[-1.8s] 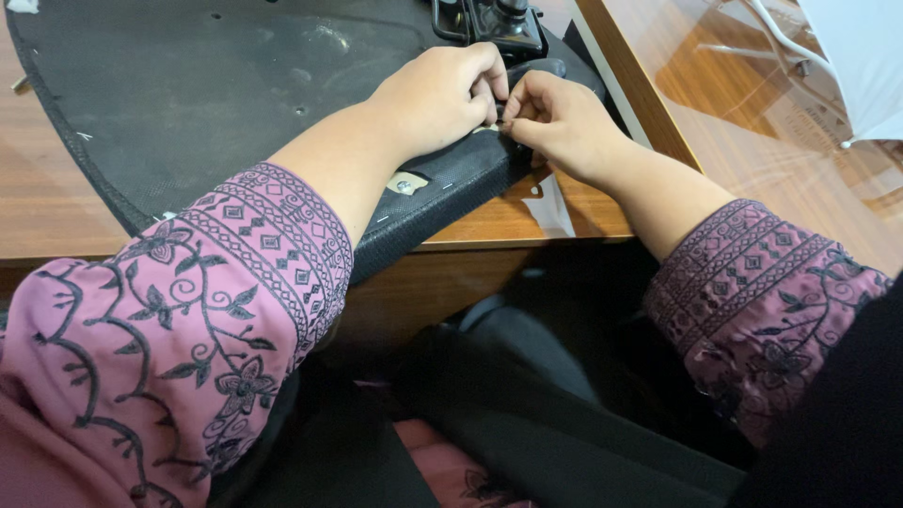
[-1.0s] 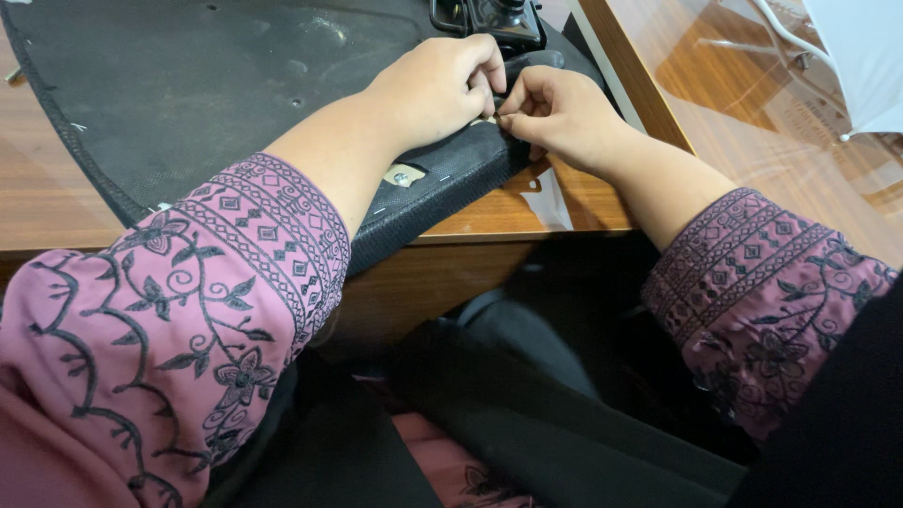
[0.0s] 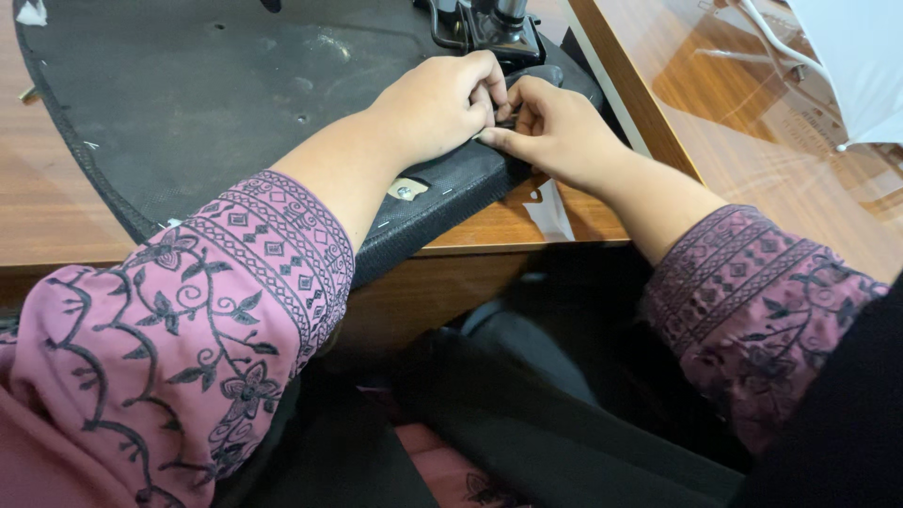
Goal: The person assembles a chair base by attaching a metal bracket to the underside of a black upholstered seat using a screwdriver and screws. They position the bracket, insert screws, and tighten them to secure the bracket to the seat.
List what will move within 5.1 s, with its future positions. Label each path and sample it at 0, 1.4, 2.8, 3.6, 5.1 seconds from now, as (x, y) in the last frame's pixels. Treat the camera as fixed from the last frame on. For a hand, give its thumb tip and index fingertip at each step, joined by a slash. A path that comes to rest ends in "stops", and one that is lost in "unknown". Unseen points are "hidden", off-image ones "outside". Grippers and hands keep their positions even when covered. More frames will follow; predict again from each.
right hand: (493, 142)/(516, 122) (501, 136)/(513, 129) (492, 135)/(526, 139) (500, 137)/(517, 129) (500, 136)/(514, 119)

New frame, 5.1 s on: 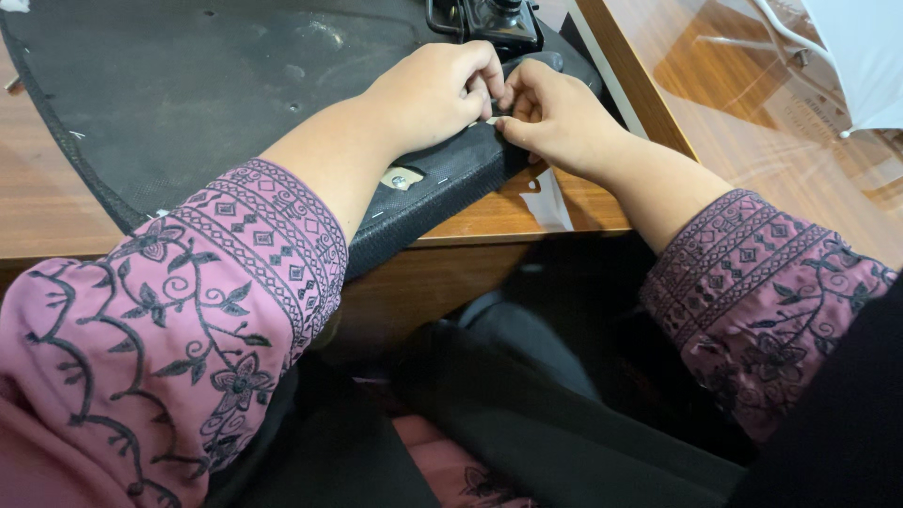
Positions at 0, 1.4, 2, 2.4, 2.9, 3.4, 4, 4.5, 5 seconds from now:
right hand: (497, 126)/(510, 109) (489, 123)/(517, 125) (508, 130)/(509, 116) (488, 123)/(521, 121) (492, 125)/(520, 124) (496, 125)/(499, 125) (496, 123)/(504, 125) (498, 125)/(503, 126) (491, 125)/(515, 127)

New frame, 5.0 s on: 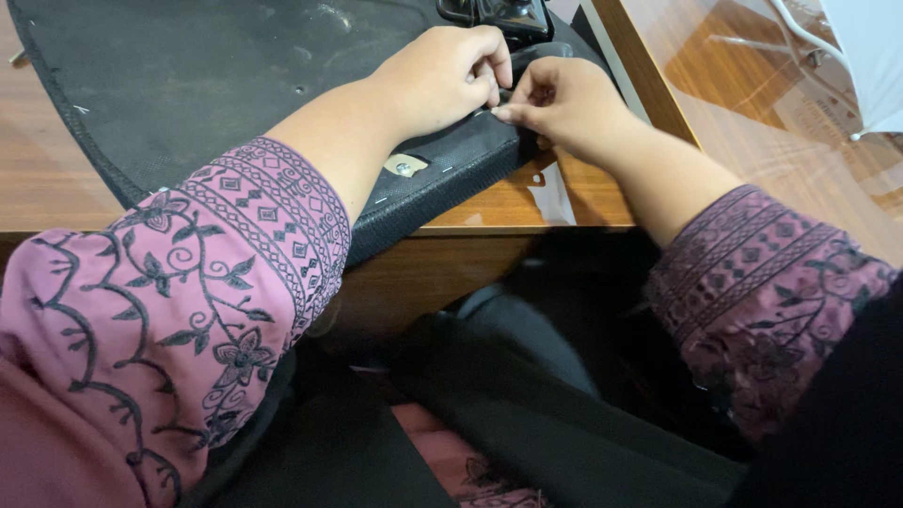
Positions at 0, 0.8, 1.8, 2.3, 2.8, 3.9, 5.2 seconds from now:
black-handled screwdriver: (533, 54) (533, 54) (507, 51) (512, 39) (517, 27) (530, 10) (524, 21)
left hand: (491, 86)/(497, 78) (486, 84)/(494, 83) (480, 69)/(475, 48) unknown
right hand: (500, 116)/(524, 118) (513, 116)/(513, 106) (548, 48)/(561, 36) (537, 41)/(541, 31) (520, 72)/(516, 56) (505, 89)/(507, 77) (507, 89)/(517, 80)

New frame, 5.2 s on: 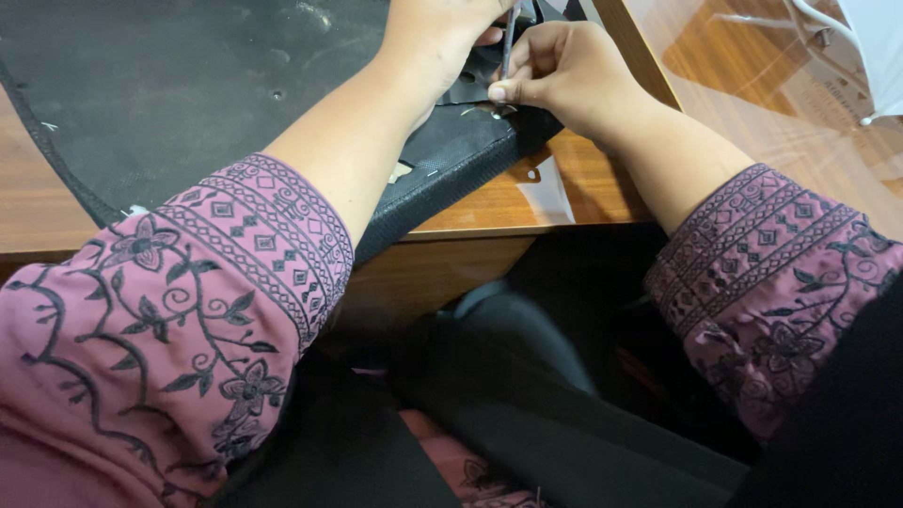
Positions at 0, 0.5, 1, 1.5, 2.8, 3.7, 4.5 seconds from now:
black-handled screwdriver: (511, 23) (513, 22) (510, 21) (509, 20) (508, 16) (474, 3) outside
left hand: outside/(512, 4) outside/(518, 2) (520, 7)/(512, 12) (516, 8)/(510, 16) outside/(509, 3) outside (519, 56)/outside
right hand: (497, 92)/(507, 81) (497, 94)/(503, 88) (498, 78)/(513, 69) (497, 70)/(505, 59) (493, 92)/(516, 84) (481, 105)/(499, 95) (473, 74)/(479, 55)

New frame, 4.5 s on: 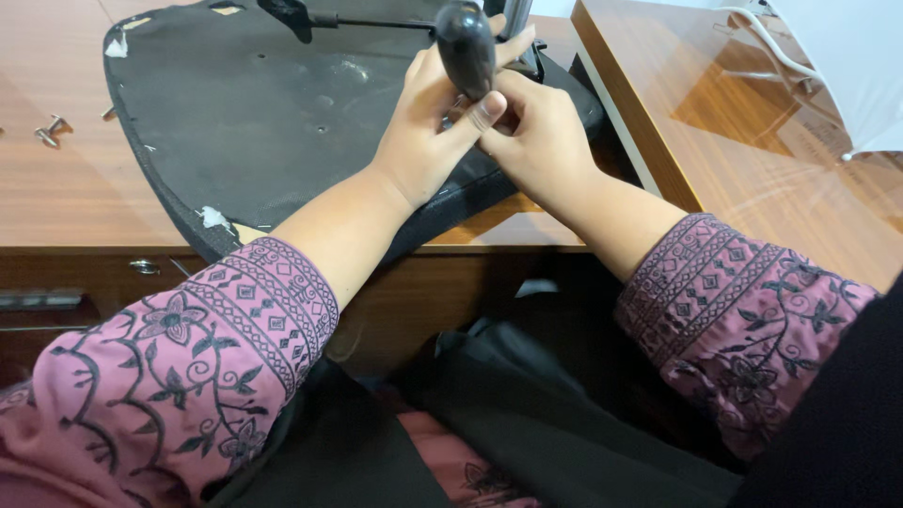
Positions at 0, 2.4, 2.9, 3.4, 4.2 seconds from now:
black upholstered chair seat: (327, 120) (315, 151) (337, 154) (356, 148) (357, 150)
black metal bracket with post: (522, 54) (489, 84) (473, 78) (485, 65) (484, 64)
black-handled screwdriver: (468, 59) (543, 108) (535, 96) (552, 89) (563, 73)
right hand: (467, 119)/(472, 102) (569, 99)/(561, 89) (548, 101)/(548, 81) (551, 103)/(559, 86) (555, 93)/(563, 76)

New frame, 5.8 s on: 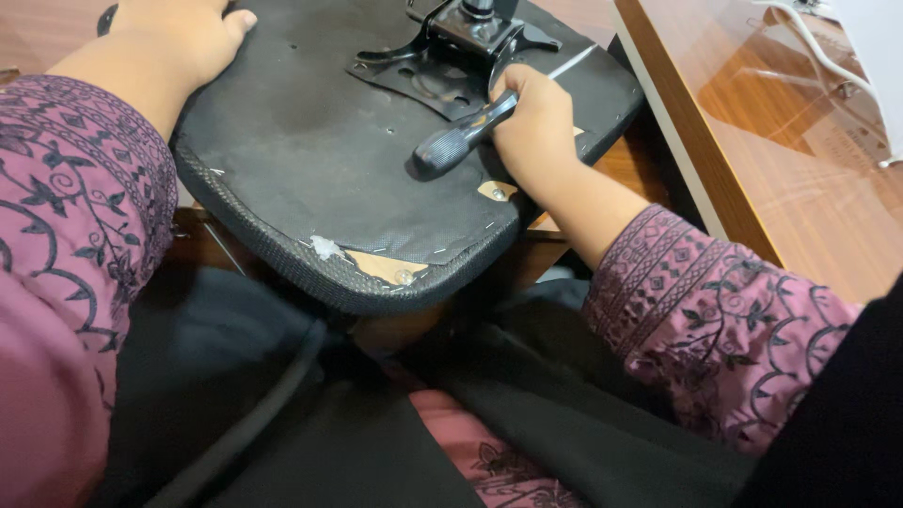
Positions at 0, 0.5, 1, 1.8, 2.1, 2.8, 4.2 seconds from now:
black upholstered chair seat: (388, 130) (403, 123) (404, 129) (400, 129) (411, 132) (434, 135) (434, 135)
black metal bracket with post: (463, 45) (468, 43) (465, 45) (468, 50) (469, 53) (488, 58) (469, 71)
black-handled screwdriver: (487, 119) (465, 140) (480, 132) (511, 103) (521, 101) (548, 98) (516, 124)
left hand: (249, 18)/(224, 6) (260, 26)/outside (253, 28)/outside (260, 51)/(196, 19) (271, 66)/(198, 29) (306, 93)/(231, 69) (322, 101)/(248, 63)
right hand: (500, 110)/(503, 107) (490, 138)/(485, 126) (482, 129)/(500, 125) (520, 113)/(517, 86) (525, 106)/(520, 82) (551, 105)/(541, 83) (521, 130)/(520, 114)

